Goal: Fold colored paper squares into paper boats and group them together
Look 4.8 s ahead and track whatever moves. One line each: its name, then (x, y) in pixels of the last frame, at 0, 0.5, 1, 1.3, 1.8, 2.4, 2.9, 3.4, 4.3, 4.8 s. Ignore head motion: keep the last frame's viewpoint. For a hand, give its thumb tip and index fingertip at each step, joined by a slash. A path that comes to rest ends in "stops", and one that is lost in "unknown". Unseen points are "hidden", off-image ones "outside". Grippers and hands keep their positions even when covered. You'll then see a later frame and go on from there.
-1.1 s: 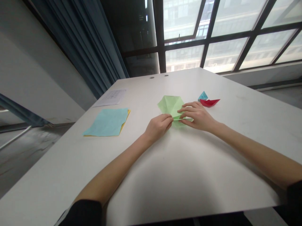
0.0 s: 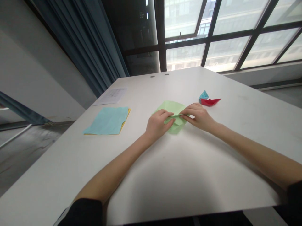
light green origami paper: (172, 116) (172, 110) (173, 110) (173, 112) (177, 116) (180, 119) (182, 119) (176, 117) (176, 124) (172, 117)
left hand: (172, 119)/(173, 116) (166, 111)/(164, 112) (164, 111)/(163, 112) (164, 111)/(162, 106) (166, 115)/(170, 111) (171, 119)/(174, 117) (173, 125)/(178, 122) (167, 115)/(171, 111) (171, 115)/(172, 112) (161, 113)/(161, 111)
right hand: (182, 116)/(181, 116) (182, 111)/(181, 110) (183, 112)/(183, 111) (181, 114)/(179, 114) (179, 116)/(177, 115) (185, 109)/(183, 111) (186, 108)/(183, 111) (184, 113)/(182, 103) (181, 118)/(177, 115) (181, 121)/(178, 111)

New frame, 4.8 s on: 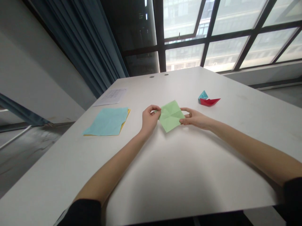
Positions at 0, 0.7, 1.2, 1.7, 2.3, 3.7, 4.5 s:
light green origami paper: (171, 116) (178, 124) (175, 124) (173, 124) (175, 122) stops
left hand: (160, 112)/(161, 111) (176, 134)/(177, 127) (175, 129)/(173, 122) (177, 130)/(168, 116) (170, 124)/(165, 116) (169, 126)/(169, 124) (171, 126)/(165, 127)
right hand: (180, 120)/(178, 110) (182, 116)/(181, 108) (180, 124)/(176, 121) (181, 125)/(175, 119) (182, 123)/(181, 114) (181, 124)/(178, 122) (183, 123)/(181, 122)

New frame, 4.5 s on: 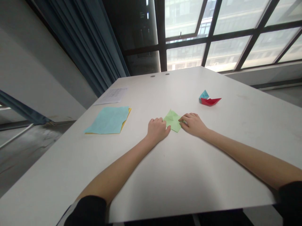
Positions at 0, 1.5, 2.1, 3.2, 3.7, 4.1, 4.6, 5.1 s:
light green origami paper: (173, 121) (173, 121) (173, 123) (171, 111) (177, 104) (174, 119) stops
left hand: (170, 126)/(164, 126) (166, 127)/(172, 125) (165, 127)/(169, 125) (166, 117)/(160, 116) (162, 118)/(160, 114) (169, 123)/(172, 122) (172, 130)/(177, 129) (172, 130)/(176, 129)
right hand: (181, 123)/(180, 122) (181, 124)/(174, 123) (181, 128)/(175, 132) (177, 119)/(183, 109) (183, 113)/(183, 111) (179, 125)/(177, 124) (182, 118)/(179, 115) (183, 119)/(181, 115)

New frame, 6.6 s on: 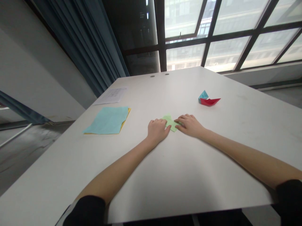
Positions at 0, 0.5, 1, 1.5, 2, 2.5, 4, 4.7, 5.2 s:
left hand: (170, 126)/(166, 124) (164, 123)/(164, 119) (163, 123)/(165, 118) (162, 123)/(165, 121) (168, 128)/(173, 128) (168, 129)/(173, 128) (174, 122)/(172, 120) (174, 121)/(170, 115) (174, 123)/(170, 117)
right hand: (176, 126)/(175, 122) (177, 126)/(175, 122) (177, 126)/(175, 122) (178, 127)/(173, 126) (178, 126)/(175, 125) (181, 130)/(175, 132) (176, 125)/(172, 121) (176, 124)/(174, 118) (176, 126)/(171, 118)

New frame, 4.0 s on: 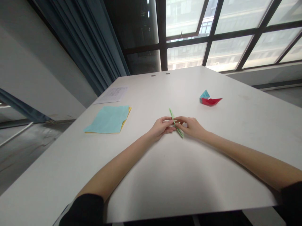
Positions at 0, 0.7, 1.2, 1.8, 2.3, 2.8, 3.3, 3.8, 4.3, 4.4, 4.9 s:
left hand: (175, 121)/(173, 120) (175, 121)/(171, 115) (175, 123)/(171, 117) (172, 126)/(173, 117) (172, 126)/(172, 115) (170, 123)/(173, 115) (171, 117)/(171, 116) (175, 128)/(172, 115) (174, 123)/(173, 120) (171, 123)/(172, 122) (170, 127)/(172, 128)
right hand: (177, 125)/(173, 121) (177, 124)/(175, 118) (177, 126)/(172, 118) (179, 123)/(174, 115) (182, 121)/(176, 116) (180, 119)/(176, 113) (178, 118)/(176, 114) (178, 119)/(177, 115) (178, 119)/(177, 117) (179, 120)/(177, 116) (185, 126)/(177, 126)

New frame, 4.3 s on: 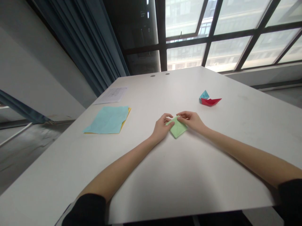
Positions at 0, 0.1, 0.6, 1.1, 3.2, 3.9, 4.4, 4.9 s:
light green origami paper: (177, 127) (176, 126) (175, 124) (175, 125) (176, 128) (176, 128) (175, 119) (176, 125)
left hand: (173, 123)/(173, 119) (171, 122)/(172, 121) (170, 126)/(172, 127) (173, 132)/(173, 129) unknown
right hand: (178, 119)/(177, 116) (179, 120)/(177, 115) (185, 126)/(177, 125) (182, 129)/(179, 126) (183, 126)/(178, 125) (183, 125)/(177, 125) (180, 120)/(179, 119) (182, 125)/(180, 124)

